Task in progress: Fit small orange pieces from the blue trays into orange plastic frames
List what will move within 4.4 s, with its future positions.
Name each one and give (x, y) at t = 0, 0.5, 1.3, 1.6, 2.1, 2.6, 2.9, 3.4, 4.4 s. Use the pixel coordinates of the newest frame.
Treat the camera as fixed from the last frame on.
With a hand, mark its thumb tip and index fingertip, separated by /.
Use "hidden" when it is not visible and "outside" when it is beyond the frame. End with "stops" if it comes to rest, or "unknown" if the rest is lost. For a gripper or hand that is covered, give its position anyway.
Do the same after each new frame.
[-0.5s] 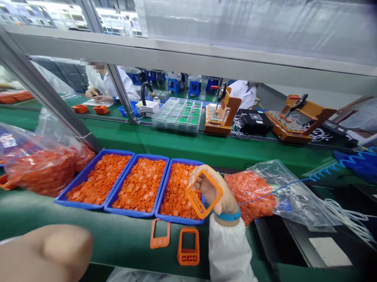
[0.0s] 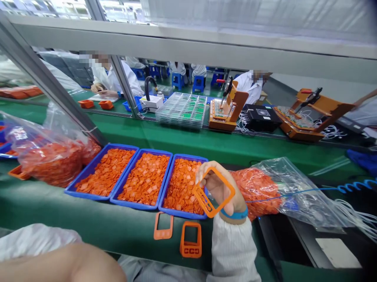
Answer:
orange plastic frame: (214, 192) (224, 192) (209, 188) (198, 186) (196, 186) (203, 187) (210, 185) (201, 190) (212, 198)
right hand: (237, 220)/(205, 174) (243, 229)/(215, 172) (199, 227)/(216, 170) (185, 210)/(203, 171) (182, 208)/(199, 172) (192, 225)/(208, 170) (206, 222)/(213, 167) (194, 234)/(201, 174) (218, 253)/(214, 180)

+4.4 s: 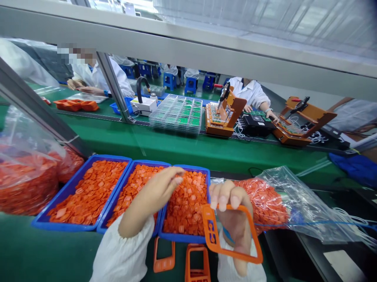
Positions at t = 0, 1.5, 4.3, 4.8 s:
orange plastic frame: (232, 233) (226, 217) (233, 231) (235, 231)
left hand: (179, 179)/(182, 178) (186, 191)/(189, 182) (187, 210)/(185, 210) (184, 215)/(184, 213)
right hand: outside/(232, 210) (247, 280)/(229, 193) outside/(236, 208) outside/(237, 206)

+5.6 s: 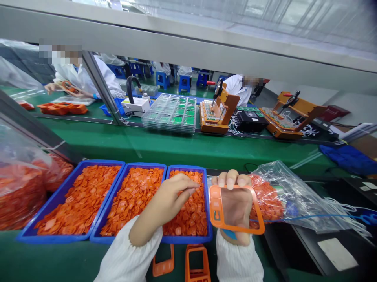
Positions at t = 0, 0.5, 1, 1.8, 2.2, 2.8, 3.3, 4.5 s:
orange plastic frame: (236, 208) (223, 206) (213, 213) (214, 223) (239, 232) outside outside (171, 276)
left hand: (193, 190)/(200, 191) (196, 202)/(200, 197) (200, 199)/(200, 196) (197, 209)/(202, 213) (173, 209)/(169, 207) outside outside outside/(186, 269)
right hand: (259, 261)/(237, 186) (229, 259)/(232, 186) (198, 244)/(228, 200) (189, 268)/(228, 208) outside/(243, 200) outside/(186, 244) (209, 219)/(193, 189) (210, 208)/(198, 189)

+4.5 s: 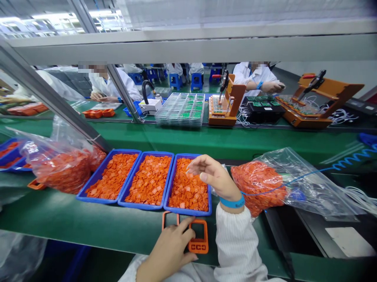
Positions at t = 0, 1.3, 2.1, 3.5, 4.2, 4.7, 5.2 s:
orange plastic frame: (199, 236) (194, 192) (203, 186) stops
left hand: (191, 264)/(191, 240) (121, 168)/(119, 162) (119, 179)/(120, 179) (116, 175)/(119, 176) stops
right hand: (198, 176)/(193, 165) (213, 225)/(188, 178) (225, 221)/(199, 171) (221, 218)/(198, 170) stops

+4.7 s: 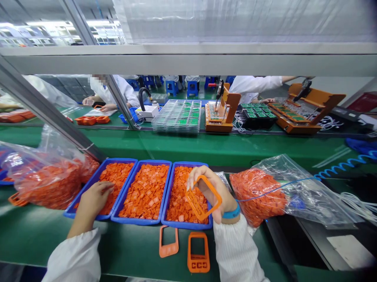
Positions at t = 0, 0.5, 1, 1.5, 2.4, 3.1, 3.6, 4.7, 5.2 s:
orange plastic frame: (204, 197) (204, 197) (204, 195) (221, 196) (198, 199) (206, 203) (223, 199) (225, 200) (228, 198)
left hand: (112, 187)/(114, 187) (111, 186)/(112, 187) (124, 186)/(127, 184) (186, 186)/(182, 185) (187, 177)/(190, 179) (176, 170)/(182, 170) (159, 185)/(162, 178) (161, 185)/(162, 186) (163, 182)/(161, 186)
right hand: (225, 235)/(197, 181) (225, 235)/(198, 181) (224, 232)/(198, 179) (242, 248)/(218, 178) (192, 241)/(200, 179) (193, 243)/(207, 184) (222, 226)/(224, 179) (179, 210)/(208, 168) (184, 210)/(219, 169)

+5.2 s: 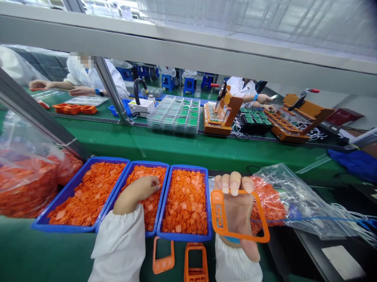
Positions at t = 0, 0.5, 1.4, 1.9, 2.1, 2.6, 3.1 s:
orange plastic frame: (240, 216) (241, 223) (228, 217) (220, 214) (215, 212) (208, 209) (206, 209)
small orange button piece: hidden hidden (177, 195) (177, 195) (182, 191) (193, 191) hidden
left hand: (158, 186)/(156, 190) (158, 187)/(155, 191) (175, 193)/(180, 194) (180, 197)/(183, 189) (180, 191)/(182, 191) (195, 191)/(191, 193) (196, 190)/(196, 209)
right hand: (189, 227)/(228, 180) (263, 277)/(243, 198) (220, 274)/(230, 192) (204, 271)/(221, 192) (200, 268)/(222, 191) (189, 248)/(221, 202) (186, 245)/(217, 199)

